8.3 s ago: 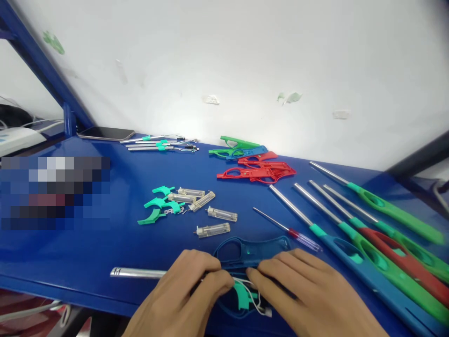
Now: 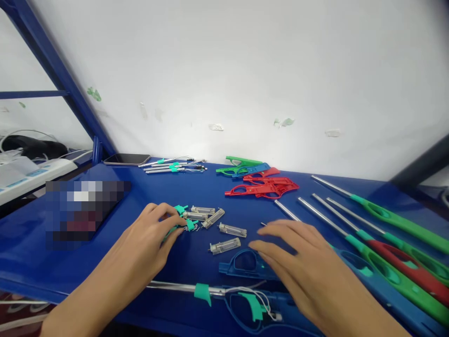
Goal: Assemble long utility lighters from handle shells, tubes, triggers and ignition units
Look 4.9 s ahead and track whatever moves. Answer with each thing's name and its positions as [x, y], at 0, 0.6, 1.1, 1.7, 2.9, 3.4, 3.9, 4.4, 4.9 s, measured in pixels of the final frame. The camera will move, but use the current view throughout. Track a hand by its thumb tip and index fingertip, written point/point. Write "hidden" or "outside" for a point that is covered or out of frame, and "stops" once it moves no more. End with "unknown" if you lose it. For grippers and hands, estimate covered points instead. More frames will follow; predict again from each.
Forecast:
clear plastic fuel canister: [213, 218] [210, 222] [223, 215] [228, 240] [225, 244] [218, 256] [220, 257] [280, 221] [296, 301]
left hand: [181, 226]/[186, 227] [179, 225]/[185, 234] [182, 225]/[185, 231] [206, 245]/[216, 247] [222, 251]/[208, 245] [218, 257]/[178, 257] [216, 268]/[185, 260] [231, 275]/[238, 281] [227, 285]/[239, 294]
right hand: [275, 255]/[250, 248] [227, 219]/[221, 221] [230, 215]/[227, 218] [235, 241]/[229, 233] [245, 236]/[226, 233] [247, 247]/[221, 242] [247, 254]/[223, 243] [277, 231]/[267, 217] [296, 297]/[275, 277]

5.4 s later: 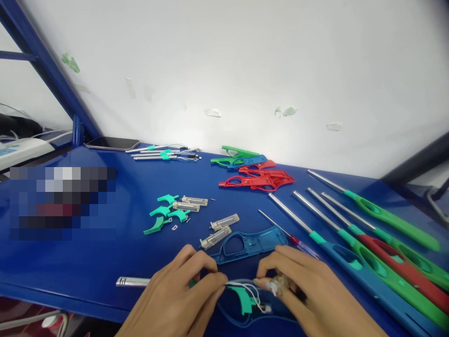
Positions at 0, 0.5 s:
left hand: [213, 276]/[226, 285] [222, 275]/[234, 275]

